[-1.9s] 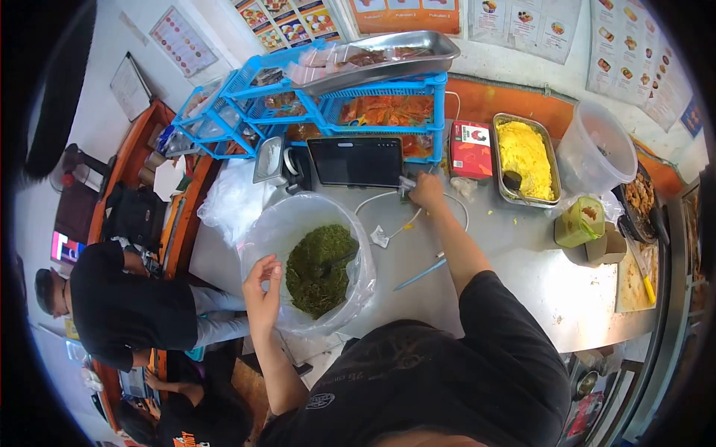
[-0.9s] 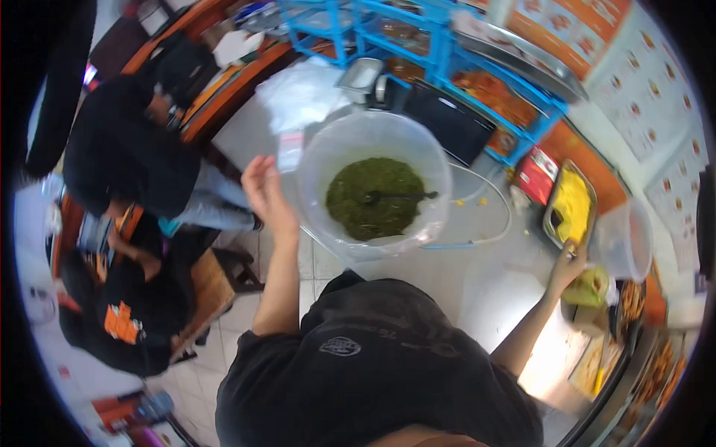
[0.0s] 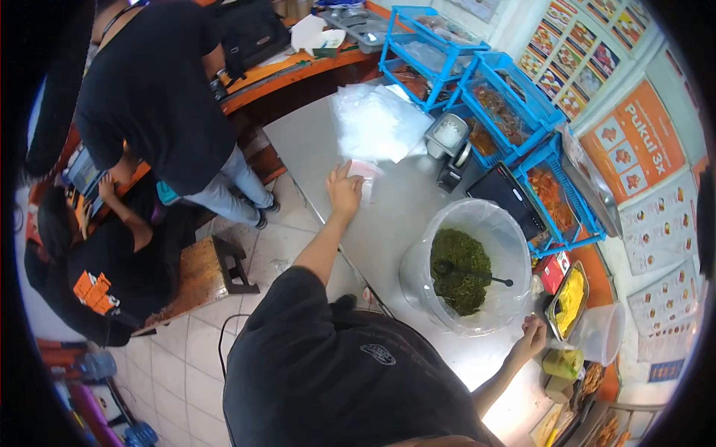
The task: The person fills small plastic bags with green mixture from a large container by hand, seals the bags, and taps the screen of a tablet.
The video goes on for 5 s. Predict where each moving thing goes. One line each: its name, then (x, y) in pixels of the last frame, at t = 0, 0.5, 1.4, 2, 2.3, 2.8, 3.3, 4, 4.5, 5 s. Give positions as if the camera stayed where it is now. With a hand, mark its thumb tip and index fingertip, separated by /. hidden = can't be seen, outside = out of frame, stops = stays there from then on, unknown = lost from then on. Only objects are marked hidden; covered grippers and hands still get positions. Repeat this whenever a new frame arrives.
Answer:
black long-handled spoon: (470, 274) (470, 274) (470, 274) hidden hidden hidden hidden hidden hidden (487, 248)
small clear zip bag: (360, 174) (482, 234) (541, 284) (477, 291) (497, 301) (506, 301) (496, 281) (498, 267) (473, 235) (473, 233)
left hand: (361, 181)/(360, 177) (457, 220)/(461, 229) (400, 172)/(393, 163) (489, 278)/(485, 271) (496, 307)/(470, 300) (490, 306)/(480, 302) (492, 297)/(499, 272) (497, 276)/(505, 247) (483, 252)/(482, 219) (480, 250)/(480, 217)
right hand: (535, 320)/(529, 319) (495, 245)/(492, 235) (538, 288)/(523, 283) (486, 287)/(483, 289) (487, 293)/(485, 295) (495, 299)/(490, 302) (500, 295)/(500, 299) (507, 285)/(508, 280) (475, 277)/(474, 273) (458, 254)/(457, 253)

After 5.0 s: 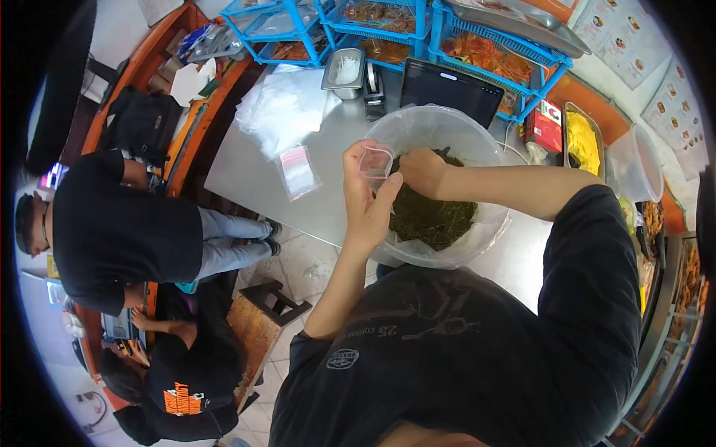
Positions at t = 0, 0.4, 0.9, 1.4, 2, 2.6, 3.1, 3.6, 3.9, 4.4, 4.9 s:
black long-handled spoon: (441, 153) (438, 146) (436, 201) (473, 145) (449, 183) hidden hidden hidden hidden (439, 216) (439, 216)
small clear zip bag: (376, 164) (377, 164) (375, 161) (409, 172) (413, 180) (415, 182) (427, 194) (432, 195) (449, 210) (501, 169) (529, 166)
left hand: (398, 176)/(373, 142) (401, 177)/(375, 144) (400, 175)/(373, 140) (418, 189)/(413, 153) (427, 192)/(411, 156) (430, 196)/(405, 158) (422, 193)/(410, 155) (411, 179)/(413, 174) (432, 192)/(435, 192) (322, 133)/(291, 125) (301, 155)/(287, 144)
right hand: (414, 179)/(413, 178) (426, 181)/(424, 181) (449, 191)/(431, 198) (496, 141)/(481, 144) (479, 204)/(462, 184) (446, 192)/(441, 184) (457, 194)/(453, 191) (455, 191)/(455, 191) (446, 199)/(449, 199) (511, 169)/(511, 164) (526, 155)/(539, 133)

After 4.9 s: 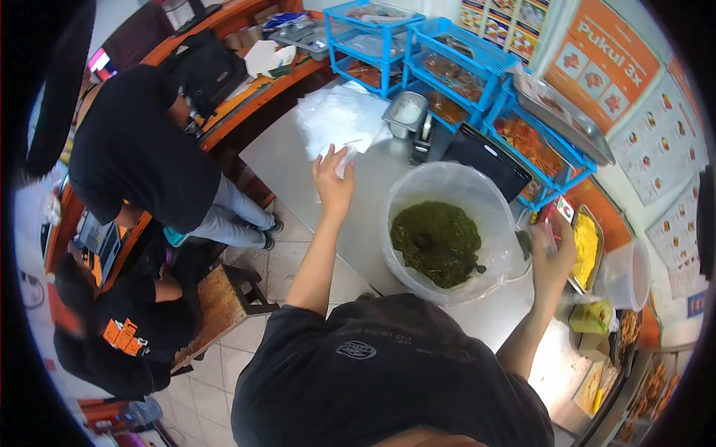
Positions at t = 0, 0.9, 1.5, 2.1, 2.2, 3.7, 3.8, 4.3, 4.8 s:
black long-handled spoon: (450, 254) hidden hidden hidden hidden (460, 209) (463, 205) (474, 213) (448, 247)
small clear zip bag: (341, 163) (464, 228) (462, 223) (458, 222) (451, 222) (416, 194) stops
left hand: (351, 165)/(344, 151) (467, 243)/(449, 244) (441, 241)/(434, 229) (462, 242)/(458, 206) (456, 236)/(450, 202) (435, 206)/(423, 179) (434, 206)/(422, 179) (435, 206)/(420, 174) (434, 206)/(413, 169)
right hand: (534, 229)/(550, 216) (461, 248)/(461, 254) (473, 236)/(477, 247) (454, 250)/(456, 239) (459, 242)/(461, 235) (434, 233)/(432, 231) (437, 231)/(439, 231) (441, 242)/(452, 245) (453, 239)/(443, 243)

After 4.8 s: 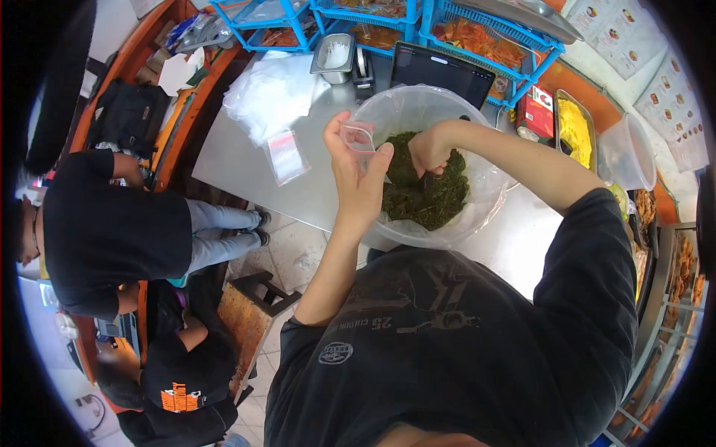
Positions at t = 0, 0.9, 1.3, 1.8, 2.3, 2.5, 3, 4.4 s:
black long-handled spoon: (430, 179) (450, 136) (441, 150) hidden hidden hidden hidden (421, 192)
small clear zip bag: (357, 140) (413, 173) (402, 159) (402, 154) (419, 164) (422, 176) (425, 169) (510, 134)
left hand: (389, 148)/(348, 114) (433, 166)/(424, 135) (423, 165)/(403, 130) (423, 170)/(391, 129) (423, 178)/(401, 119) (407, 165)/(401, 142) (402, 158)/(403, 154) (288, 143)/(273, 134)
right hand: (431, 169)/(423, 177) (467, 139)/(470, 135) (457, 162)/(462, 160) (442, 169)/(436, 160) (443, 164)/(435, 159) (446, 170)/(441, 161) (451, 167)/(452, 163) (516, 128)/(517, 117)

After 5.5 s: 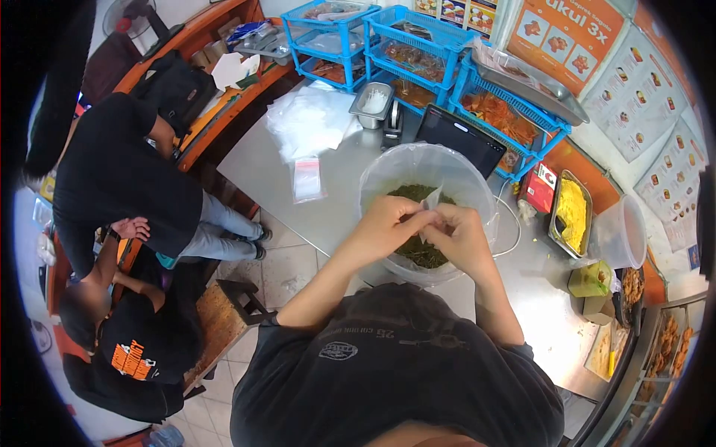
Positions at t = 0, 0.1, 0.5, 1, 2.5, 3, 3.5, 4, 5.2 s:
small clear zip bag: (431, 205) (428, 204) (423, 221) (427, 219) (383, 177) (380, 175) (381, 177) (385, 180) (414, 204)
left hand: (430, 216)/(423, 225) (427, 219)/(423, 226) (423, 231)/(415, 236) (442, 248)/(431, 195) (401, 190)/(381, 162) (394, 186)/(382, 163) (403, 194)/(382, 162) (403, 195)/(384, 160) (425, 215)/(426, 185)
right hand: (424, 228)/(429, 230) (424, 228)/(429, 229) (429, 232)/(438, 236) (436, 226)/(440, 231) (430, 236)/(429, 232) (446, 214)/(443, 207) (451, 222)/(450, 218) (435, 218)/(434, 217) (466, 194)/(468, 192)

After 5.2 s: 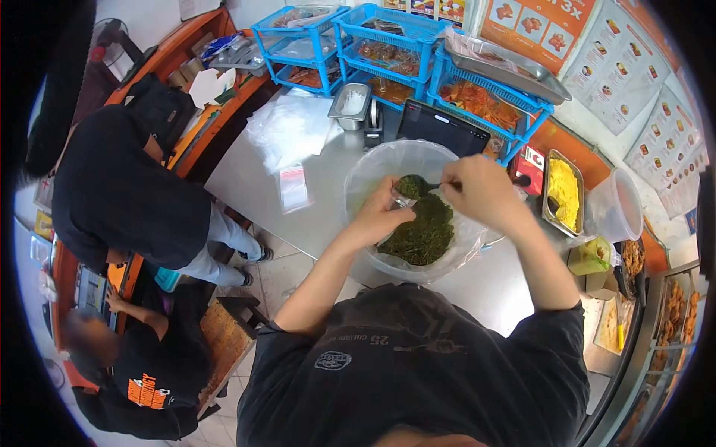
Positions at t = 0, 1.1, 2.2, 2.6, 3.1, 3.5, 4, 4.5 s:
black long-handled spoon: (436, 186) hidden hidden (425, 240) stops
small clear zip bag: (401, 203) (400, 201) (405, 210) (426, 205) (476, 210) (477, 182) hidden hidden
left hand: (412, 213)/(410, 183) (413, 217)/(391, 171) (388, 189)/(391, 183) (411, 198)/(409, 194) (368, 177)/(370, 176) (320, 160)/(312, 153) (299, 204)/(297, 199) (291, 190)/(288, 193)
right hand: (451, 188)/(453, 185) (420, 209)/(415, 201) (426, 202)/(426, 205) (435, 202)/(436, 204) (464, 211)/(464, 214) (486, 181)/(486, 178) (490, 176)/(488, 166) (477, 186)/(476, 179)

